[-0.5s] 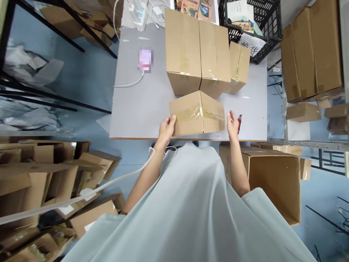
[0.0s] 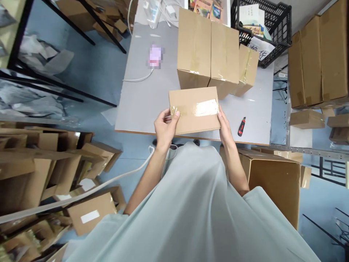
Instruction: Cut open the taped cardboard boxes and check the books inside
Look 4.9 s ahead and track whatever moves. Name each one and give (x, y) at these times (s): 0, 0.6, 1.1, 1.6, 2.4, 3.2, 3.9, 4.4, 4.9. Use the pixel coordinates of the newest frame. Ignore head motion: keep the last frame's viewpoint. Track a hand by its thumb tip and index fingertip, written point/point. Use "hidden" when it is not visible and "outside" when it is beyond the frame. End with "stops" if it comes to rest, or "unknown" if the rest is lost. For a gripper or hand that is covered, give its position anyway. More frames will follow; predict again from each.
long taped cardboard box: (194, 111) (189, 115) (202, 115) (212, 115) (197, 111) (176, 113) (166, 105) (146, 102) (156, 111)
left hand: (179, 112)/(175, 108) (173, 113)/(170, 110) (186, 121)/(181, 117) (190, 124)/(190, 117) (174, 110)/(174, 109) (156, 113)/(152, 111) (149, 107)/(145, 103) (128, 107)/(131, 105) (142, 112)/(146, 109)
right hand: (218, 111)/(217, 101) (210, 117)/(206, 109) unknown

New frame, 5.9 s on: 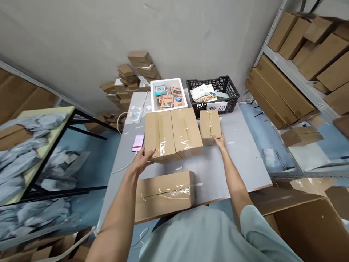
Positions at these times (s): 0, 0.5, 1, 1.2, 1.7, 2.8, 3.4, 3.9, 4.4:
long taped cardboard box: (164, 195) (164, 195) (164, 195) (164, 195) (163, 195) (158, 195) (157, 196) (164, 191) (168, 191)
red and black utility knife: (232, 175) (232, 175) (230, 170) (229, 169) (201, 174) (161, 193) (159, 192) (204, 180) (203, 183)
large taped cardboard box: (159, 135) (192, 127) (191, 124) stops
medium taped cardboard box: (187, 131) (216, 123) (212, 119) stops
small taped cardboard box: (210, 126) (234, 119) stops
left hand: (158, 147)/(154, 144) (189, 136)/(185, 132) (157, 171)/(147, 165) (148, 185)/(139, 177) (148, 197)/(151, 182) (145, 209)/(151, 185) (139, 211)/(147, 184) (154, 196)/(146, 184) (158, 191)/(144, 188)
right hand: (212, 133)/(219, 131) (234, 127)/(239, 125) unknown

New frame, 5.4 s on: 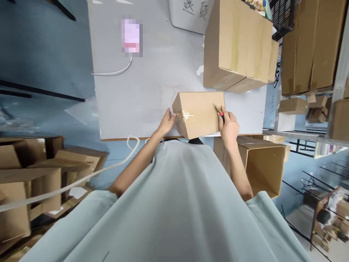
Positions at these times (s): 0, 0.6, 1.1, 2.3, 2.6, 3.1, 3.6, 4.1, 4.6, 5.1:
long taped cardboard box: (199, 114) (190, 115) (190, 116) (190, 115) (190, 113) (192, 110) (190, 110) stops
red and black utility knife: (220, 114) (197, 127) (177, 125) (174, 124) (176, 137) (226, 123) (220, 115) (218, 114) stops
left hand: (179, 109)/(174, 103) (174, 103)/(175, 95) (174, 105)/(175, 97) (174, 103)/(175, 96) (173, 102)/(174, 94) (206, 108)/(210, 100) (213, 113)/(215, 104) (213, 111)/(214, 105) (213, 113)/(216, 104) (214, 112)/(215, 107)
right hand: (220, 115)/(221, 106) (195, 127)/(197, 125) (173, 127)/(174, 123) (175, 134)/(177, 133) (178, 146)/(180, 139) (225, 123)/(223, 118) (219, 117)/(217, 109) (218, 116)/(216, 110) (217, 119)/(217, 112) (217, 119)/(216, 118)

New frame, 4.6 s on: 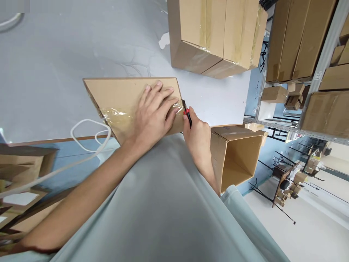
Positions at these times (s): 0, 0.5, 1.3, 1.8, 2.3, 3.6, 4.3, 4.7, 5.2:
long taped cardboard box: (135, 106) (135, 108) (126, 110) (119, 105) (141, 105) (137, 104) (150, 104) (147, 104) (136, 107)
red and black utility knife: (187, 113) (185, 113) (197, 108) (185, 106) hidden (157, 104) (205, 107) (193, 107) (190, 115)
left hand: (177, 110)/(182, 98) (178, 109)/(181, 102) (101, 103)/(53, 76) (28, 100)/(52, 102) (87, 103)/(92, 92) (102, 117)/(101, 94) (134, 103)/(110, 86) (131, 102)/(109, 87) (91, 99)/(68, 84)
right hand: (183, 117)/(186, 107) (184, 118)/(185, 115) (191, 100)/(191, 105) (176, 99)/(180, 108) unknown

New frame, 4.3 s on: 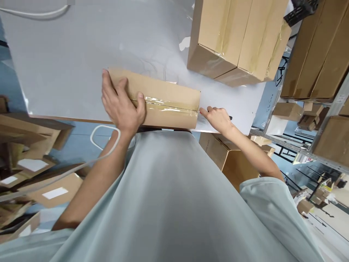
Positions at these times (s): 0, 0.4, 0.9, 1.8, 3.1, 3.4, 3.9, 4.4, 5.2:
long taped cardboard box: (158, 100) (155, 100) (145, 101) (159, 109) (137, 109) (137, 110) (136, 108) (139, 103) (141, 104)
red and black utility knife: (212, 113) (200, 111) (196, 118) (192, 108) (124, 130) (130, 139) (196, 126) (189, 121) (184, 129)
left hand: (143, 97)/(125, 79) (141, 96)/(124, 79) (105, 88)/(89, 71) (110, 89)/(119, 73) (110, 95)/(118, 80) (109, 96)/(113, 78) (144, 105)/(154, 82) (180, 112)/(185, 108) (178, 114)/(185, 109)
right hand: (209, 113)/(202, 111) (200, 112)/(198, 110) (198, 110)/(194, 110) (185, 110)/(194, 105) (116, 145)/(125, 131) (121, 153)/(128, 136) (190, 130)/(192, 126) (188, 124)/(185, 117) (184, 142)/(182, 133)

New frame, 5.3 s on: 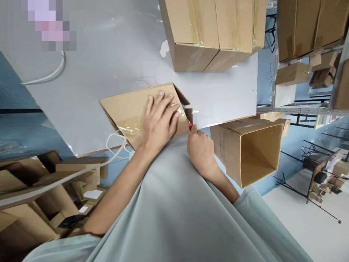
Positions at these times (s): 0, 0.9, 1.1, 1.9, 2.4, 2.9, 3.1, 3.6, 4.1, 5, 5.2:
long taped cardboard box: (145, 115) (108, 127) (125, 120) (118, 124) (135, 119) (136, 116) (140, 117) (138, 113) (135, 115) (118, 123) (118, 123)
red and black utility knife: (190, 126) (181, 111) (192, 107) (203, 108) (198, 106) (190, 105) (190, 105) (190, 105) (190, 105) hidden hidden
dark-covered book: hidden hidden hidden hidden hidden hidden hidden hidden (167, 111) (148, 145) (145, 137)
white packing wrap: hidden (155, 114) (155, 114) (155, 114) (155, 114) (155, 114) (155, 114) (149, 109) (145, 104) (149, 108) hidden
left hand: (179, 113)/(182, 106) (14, 130)/(57, 135) (65, 117)/(92, 123) (130, 117)/(139, 114) (149, 131)/(155, 125) (158, 149)/(166, 142) (163, 146)/(168, 139) (175, 121)/(181, 111) (165, 119)/(166, 103) (157, 123)/(155, 116) unknown
right hand: (196, 137)/(193, 132) (172, 103)/(172, 105) (182, 100)/(181, 102) (197, 101)/(202, 98) (175, 108)/(172, 93) (160, 62)/(166, 55) (164, 70)/(169, 60) (185, 109)/(182, 107) (171, 116)/(172, 109) (165, 162)/(174, 161) (160, 154)/(171, 156)

